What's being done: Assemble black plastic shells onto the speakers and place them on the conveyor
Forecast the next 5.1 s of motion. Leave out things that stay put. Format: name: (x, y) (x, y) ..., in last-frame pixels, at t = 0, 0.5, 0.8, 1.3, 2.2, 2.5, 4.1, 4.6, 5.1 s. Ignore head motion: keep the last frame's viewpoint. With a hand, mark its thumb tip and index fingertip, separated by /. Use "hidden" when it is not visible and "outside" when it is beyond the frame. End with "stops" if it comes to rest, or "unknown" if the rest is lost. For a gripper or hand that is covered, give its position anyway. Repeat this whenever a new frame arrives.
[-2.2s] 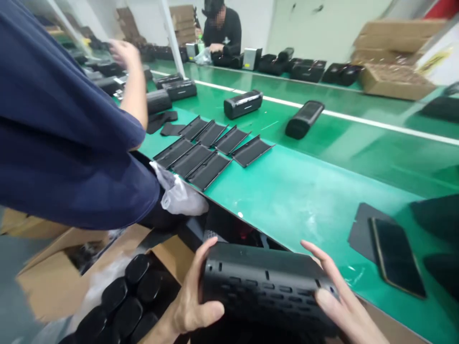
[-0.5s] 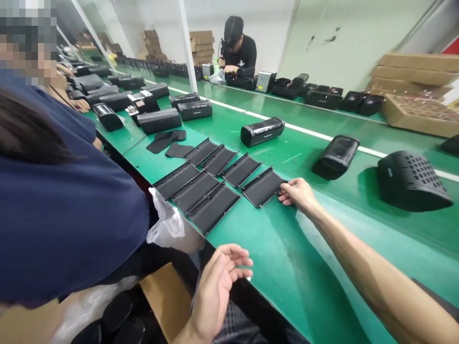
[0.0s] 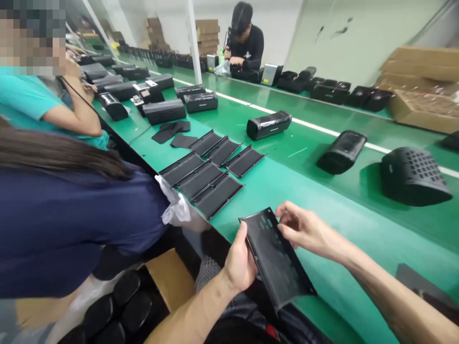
black speaker: (342, 152) (342, 152) (342, 152) (342, 152) (342, 152) (342, 152) (372, 157) outside (336, 279)
curved black plastic shell: (276, 258) (270, 267) (271, 292) (277, 295) (276, 292) (278, 291) hidden hidden (251, 310)
left hand: (246, 219)/(268, 223) (231, 241)/(254, 240) (238, 263)/(243, 270) (246, 270)/(246, 279) (245, 273)/(247, 277) (243, 269)/(249, 274) unknown
right hand: (278, 224)/(279, 219) (292, 272)/(289, 273) (304, 285)/(297, 280) (303, 285)/(298, 283) (303, 282)/(299, 281) (303, 276)/(299, 276) (368, 149)/(370, 152) outside/(458, 196) (364, 315)/(352, 253)

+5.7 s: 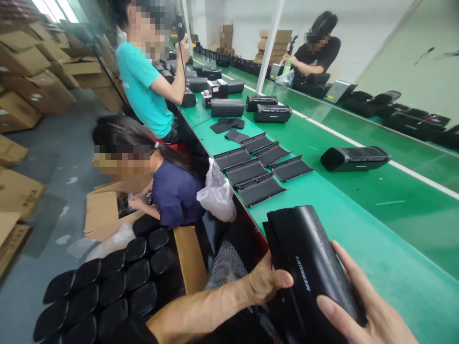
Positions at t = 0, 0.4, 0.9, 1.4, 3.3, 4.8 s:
black speaker: (314, 272) (309, 268) (306, 268) (316, 282) (232, 282) (242, 287)
curved black plastic shell: (277, 272) (274, 264) (280, 279) (288, 297) (232, 289) (241, 300)
left hand: (297, 284)/(309, 243) (293, 282)/(304, 244) (301, 275)/(317, 251) (270, 240)/(271, 223) (204, 270)/(208, 290) (225, 273)/(218, 258)
right hand: (322, 291)/(333, 245) (317, 287)/(325, 244) (321, 289)/(325, 243) (341, 314)/(351, 283) (257, 276)/(258, 263) (261, 291)/(260, 276)

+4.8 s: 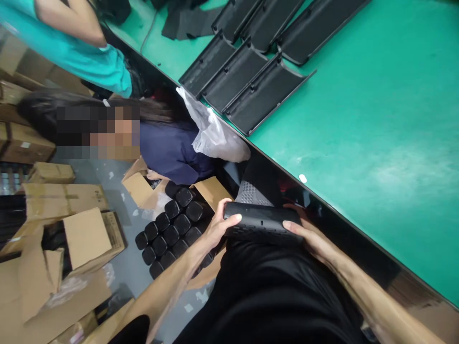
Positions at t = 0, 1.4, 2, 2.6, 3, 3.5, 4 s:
curved black plastic shell: (319, 27) (319, 27) (319, 27) (370, 211) (322, 210) (323, 222) (326, 223)
left hand: (239, 215)/(232, 201) (311, 151)/(324, 135) (320, 160)/(328, 136) (273, 147)/(294, 160) (283, 175)/(293, 175) (284, 210)/(296, 185) (286, 214)/(299, 187)

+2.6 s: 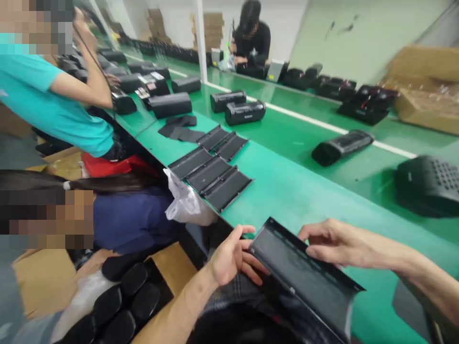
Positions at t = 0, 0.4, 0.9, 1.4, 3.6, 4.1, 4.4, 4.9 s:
black speaker: (343, 147) (343, 147) (343, 147) (343, 147) (360, 150) (343, 181) (328, 207) (291, 273)
curved black plastic shell: (305, 275) (280, 280) (283, 292) (285, 292) (239, 244) (248, 261) (257, 255) (269, 261)
left hand: (243, 230)/(256, 237) (251, 251)/(257, 249) (256, 283)/(260, 258) (258, 286)/(262, 260) (209, 237)/(231, 230) (215, 239)/(263, 250) (224, 243)/(271, 247) (254, 273)/(273, 227)
right hand: (302, 248)/(303, 252) (316, 259)/(303, 255) (321, 274)/(315, 275) (320, 274)/(313, 273) (359, 142)/(361, 155) unknown

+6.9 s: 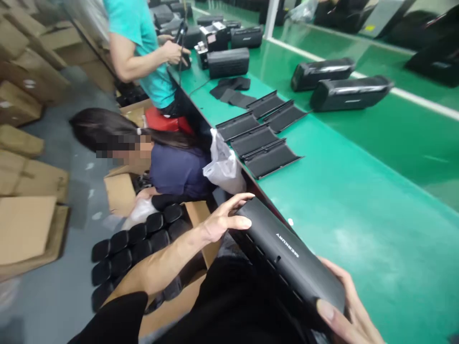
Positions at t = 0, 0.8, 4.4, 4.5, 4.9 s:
black speaker: (287, 263) (248, 249) hidden hidden hidden
curved black plastic shell: (271, 277) (247, 254) hidden hidden hidden
left hand: (248, 223)/(254, 197) (221, 215)/(221, 212) (320, 228)/(322, 213) (320, 226)/(320, 215) (245, 187)/(247, 189)
right hand: (320, 285)/(314, 258) (268, 249)/(262, 256) unknown

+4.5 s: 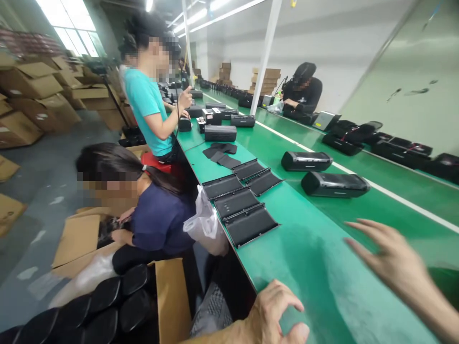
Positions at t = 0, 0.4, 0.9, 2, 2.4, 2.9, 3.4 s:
curved black plastic shell: (252, 226) (254, 236) outside outside outside outside outside
left hand: (306, 333)/(305, 313) (224, 266)/(228, 264) (250, 311)/(254, 306) (264, 331)/(265, 322) (265, 336)/(266, 322) outside/(267, 321) (242, 311)/(269, 307)
right hand: (318, 236)/(312, 224) (275, 250)/(269, 251) outside outside outside outside outside

